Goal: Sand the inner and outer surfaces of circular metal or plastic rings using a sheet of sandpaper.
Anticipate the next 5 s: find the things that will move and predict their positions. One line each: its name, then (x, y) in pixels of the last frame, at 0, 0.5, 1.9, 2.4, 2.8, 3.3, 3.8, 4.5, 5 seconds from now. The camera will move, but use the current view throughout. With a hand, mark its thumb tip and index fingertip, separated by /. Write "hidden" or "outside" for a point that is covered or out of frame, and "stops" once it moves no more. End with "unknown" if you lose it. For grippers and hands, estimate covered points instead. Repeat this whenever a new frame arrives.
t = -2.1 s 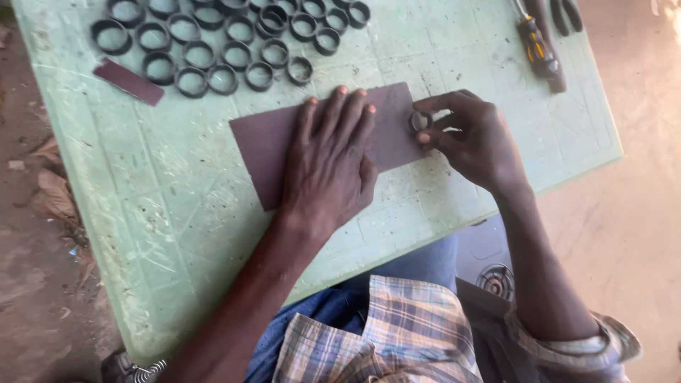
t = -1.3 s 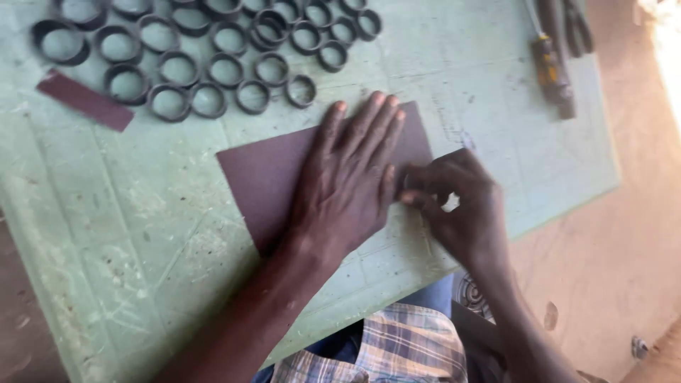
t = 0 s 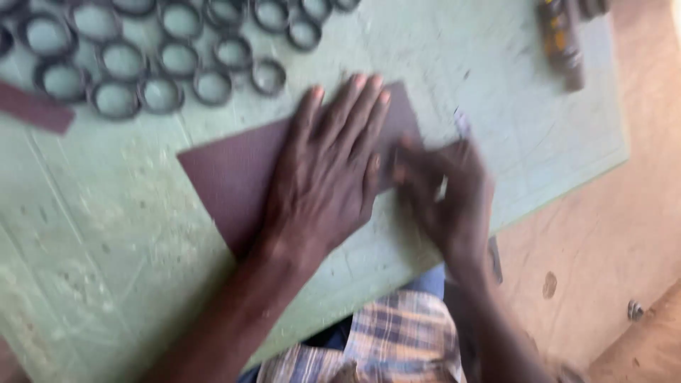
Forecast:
small black plastic ring: (402, 162) (393, 102) (420, 144) (413, 148) (405, 153) (393, 136) (392, 97) (391, 157) (406, 133)
left hand: (382, 150)/(379, 84) (379, 155)/(377, 85) (374, 185)/(357, 106) (371, 186)/(361, 102) (377, 178)/(367, 97) (378, 180)/(369, 99) (375, 174)/(365, 100) (364, 149)/(371, 83) (361, 154)/(365, 90)
right hand: (407, 152)/(409, 134) (392, 111)/(406, 85) (425, 160)/(427, 133) (438, 143)/(426, 123) (407, 164)/(401, 144) (401, 153)/(400, 126) (401, 110)/(407, 84) (400, 170)/(392, 154) (421, 141)/(409, 129)

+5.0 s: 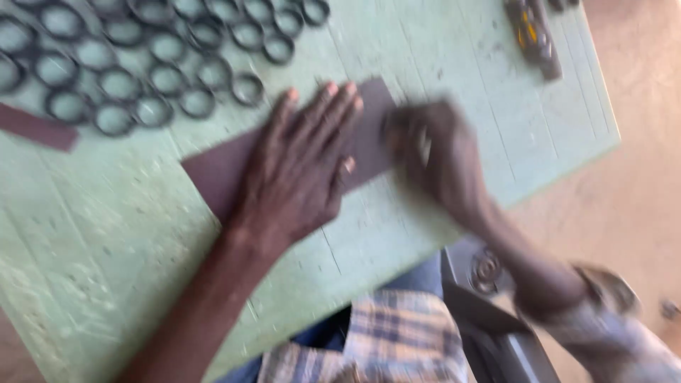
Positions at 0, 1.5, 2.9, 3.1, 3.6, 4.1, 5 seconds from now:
small black plastic ring: (392, 130) (385, 125) (401, 93) (401, 108) (381, 131) (368, 166) (380, 142)
right hand: (406, 136)/(394, 125) (401, 150)/(385, 103) (400, 98)/(396, 79) (414, 113)/(401, 97) (396, 143)/(384, 131) (382, 177)/(367, 173) (391, 151)/(383, 143)

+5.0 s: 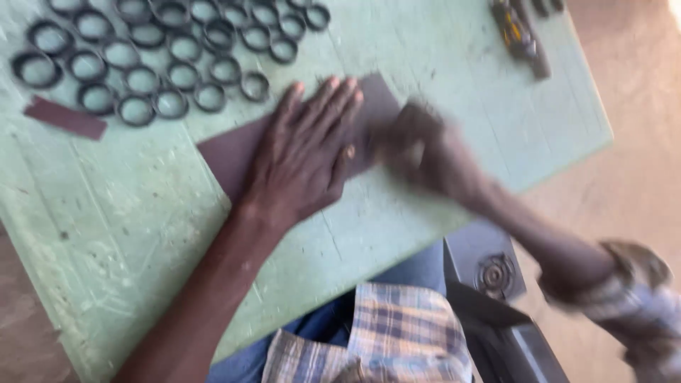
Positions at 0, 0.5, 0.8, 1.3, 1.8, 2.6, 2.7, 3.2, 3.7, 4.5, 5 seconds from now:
small black plastic ring: (379, 141) (396, 98) (388, 115) (368, 161) (365, 157) (394, 121) (391, 120) (389, 109) (399, 98) (364, 131) (396, 115)
left hand: (346, 141)/(348, 86) (351, 144)/(357, 89) (350, 142)/(355, 86) (349, 142)/(354, 85) (350, 146)/(358, 93) (350, 140)/(353, 85) (351, 140)/(354, 85) (352, 141)/(353, 86) (355, 141)/(359, 87) (352, 135)/(358, 77) (376, 155)/(388, 81)
right hand: (390, 150)/(382, 142) (398, 105)/(393, 93) (399, 122)/(385, 119) (374, 174)/(366, 153) (363, 174)/(356, 150) (410, 132)/(406, 102) (403, 134)/(399, 98) (395, 125)/(388, 106) (403, 107)/(397, 92) (368, 142)/(366, 124) (394, 130)/(409, 93)

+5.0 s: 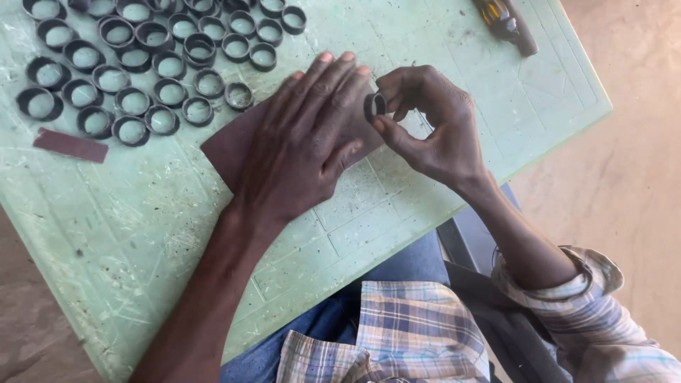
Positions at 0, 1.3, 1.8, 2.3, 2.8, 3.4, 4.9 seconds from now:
small black plastic ring: (376, 106) (358, 125) (369, 135) (375, 140) (371, 135) (372, 152) (384, 171)
flat metal knife blade: (428, 119) (421, 116) (381, 145) (390, 143) (384, 139) (391, 139) (400, 125)
left hand: (360, 147)/(361, 76) (365, 150)/(358, 104) (375, 156)/(375, 114) (386, 161)/(384, 122) (377, 146)/(381, 130) (369, 135)/(380, 139) (373, 138)/(395, 158)
right hand: (375, 122)/(384, 85) (433, 125)/(437, 125) (391, 149)/(395, 149) (396, 141)/(401, 141) (393, 144)/(397, 141) (406, 137)/(412, 137) (409, 128)/(418, 128)

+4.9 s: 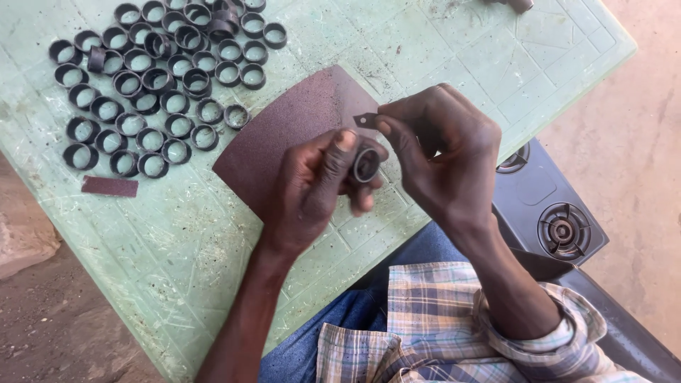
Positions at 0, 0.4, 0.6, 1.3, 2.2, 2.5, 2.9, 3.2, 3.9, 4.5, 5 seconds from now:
small black plastic ring: (366, 165) (358, 142) (356, 144) (345, 139) (341, 132) (338, 130) (333, 131) (333, 130) (333, 134) stops
flat metal knife blade: (369, 120) (369, 140) (364, 134) (356, 128) (352, 100) hidden hidden hidden (347, 128) hidden hidden
left hand: (344, 138)/(376, 151) (340, 132)/(362, 125) (339, 131)/(364, 135) (329, 130)/(357, 130) (341, 151)/(343, 116) (334, 145)/(335, 110) (331, 149)/(330, 112) (331, 146)/(332, 110) (341, 152)/(323, 100) (339, 150)/(326, 116) (327, 150)/(326, 115)
right hand: (377, 121)/(387, 120) (377, 140)/(388, 139) (370, 132)/(383, 131) (360, 124)/(375, 124) (365, 119)/(370, 113) (357, 145)/(365, 139) (347, 141)/(356, 143) (344, 163)/(346, 153) (357, 144)/(357, 138) (359, 145)/(359, 144) (359, 135)/(355, 133)

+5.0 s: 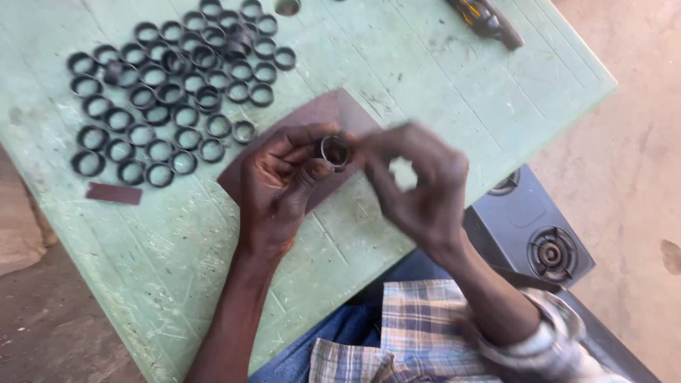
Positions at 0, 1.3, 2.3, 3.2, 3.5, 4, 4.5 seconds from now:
small black plastic ring: (335, 150) (345, 150) (347, 155) (356, 164) (358, 156) (356, 161) (353, 171)
flat metal knife blade: hidden (365, 148) (393, 163) (444, 125) (381, 154) (366, 155) (391, 124)
left hand: (333, 164)/(332, 132) (356, 168)/(350, 134) (361, 176)/(353, 133) (345, 166)/(365, 152) (366, 177)/(358, 133) (348, 160)/(367, 153) (336, 176)/(363, 163)
right hand: (363, 152)/(360, 150) (363, 149)/(373, 148) (356, 158)/(364, 155) (426, 119)/(435, 119) (375, 152)/(380, 153) (367, 154)/(377, 150) (402, 125)/(403, 128)

